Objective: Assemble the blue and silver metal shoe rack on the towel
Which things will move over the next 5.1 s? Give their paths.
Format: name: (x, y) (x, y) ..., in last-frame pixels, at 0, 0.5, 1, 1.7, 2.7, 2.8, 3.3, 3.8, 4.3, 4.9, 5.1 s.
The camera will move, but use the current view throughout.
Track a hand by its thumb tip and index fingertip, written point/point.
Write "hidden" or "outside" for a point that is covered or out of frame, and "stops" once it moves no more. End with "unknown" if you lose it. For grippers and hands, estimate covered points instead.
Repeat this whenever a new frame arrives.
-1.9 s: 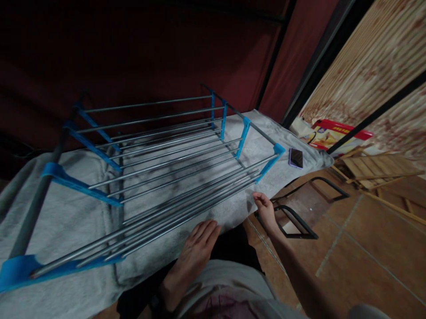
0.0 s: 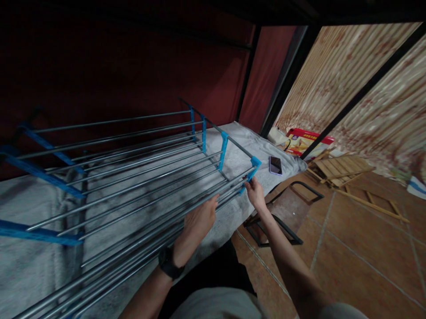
blue and silver metal shoe rack: (148, 184) (147, 183) (148, 183) (149, 182) (143, 190) (142, 191) (143, 190) (148, 183) stops

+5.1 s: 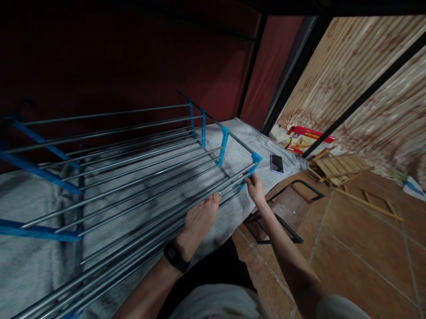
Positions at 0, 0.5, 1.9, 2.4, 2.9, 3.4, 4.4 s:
left hand: (217, 202)/(215, 198) (213, 202)/(218, 191) (155, 291)/(172, 274) (159, 260)/(170, 240) (160, 251)/(171, 237) stops
right hand: (247, 179)/(247, 180) (245, 179)/(245, 179) (251, 189)/(252, 183) (239, 205)/(237, 201) (234, 197)/(235, 196) (244, 197)/(244, 191) (241, 195)/(242, 193)

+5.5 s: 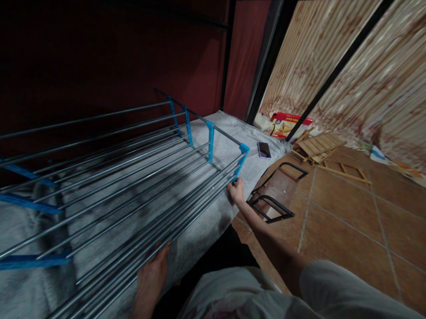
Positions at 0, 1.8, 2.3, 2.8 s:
blue and silver metal shoe rack: (138, 183) (138, 193) (145, 189) (138, 194)
left hand: (164, 252)/(171, 241) (159, 269)/(167, 249) (145, 288)/(152, 264) outside

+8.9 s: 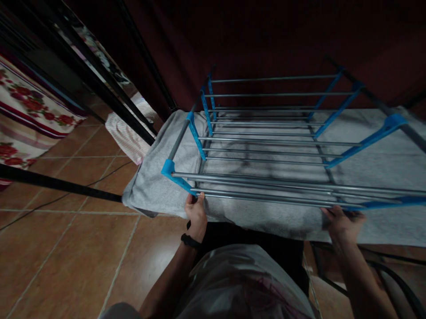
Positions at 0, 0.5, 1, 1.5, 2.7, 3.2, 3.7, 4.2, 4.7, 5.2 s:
blue and silver metal shoe rack: (263, 148) (263, 147) (263, 149) (259, 146) (261, 150) (262, 151) (262, 150) (261, 149) (271, 141) (273, 141)
left hand: (204, 193)/(199, 191) (205, 193)/(200, 190) (203, 195)/(198, 192) (199, 202)/(197, 195) (163, 170)/(179, 170) (163, 167)/(178, 164) (166, 165)/(182, 165) (170, 167)/(183, 163) (172, 165)/(182, 166) (170, 163)/(181, 165)

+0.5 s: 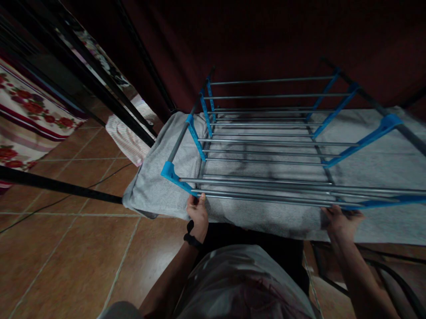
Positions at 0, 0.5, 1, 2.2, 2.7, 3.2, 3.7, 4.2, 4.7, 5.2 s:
blue and silver metal shoe rack: (262, 148) (262, 150) (257, 147) (260, 151) (260, 151) (260, 151) (260, 149) (269, 142) (271, 142) (265, 147)
left hand: (205, 194)/(200, 191) (203, 196)/(198, 193) (199, 203)/(197, 196) (163, 171)/(179, 171) (163, 169)/(178, 165) (166, 167)/(182, 167) (170, 168)/(183, 165) (171, 166)/(181, 167) (170, 164)/(181, 166) (159, 171)/(190, 169)
right hand: (331, 207)/(351, 210) (335, 209)/(344, 208) (332, 210)/(342, 204) (229, 185)/(220, 183) (227, 186)/(217, 179) (228, 186)/(218, 179) (227, 187)/(219, 180) (225, 186)/(219, 179) (226, 207)/(216, 195) (218, 189)/(211, 187)

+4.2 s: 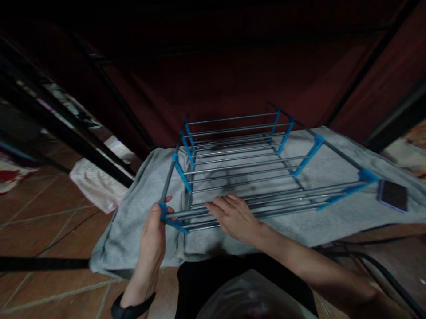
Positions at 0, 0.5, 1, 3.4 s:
left hand: (158, 205)/(168, 204) (157, 203)/(168, 202) (146, 212)/(177, 203) (148, 213)/(175, 207)
right hand: (214, 213)/(206, 208) (218, 235)/(206, 224) (208, 217)/(200, 218) (209, 221)/(208, 217)

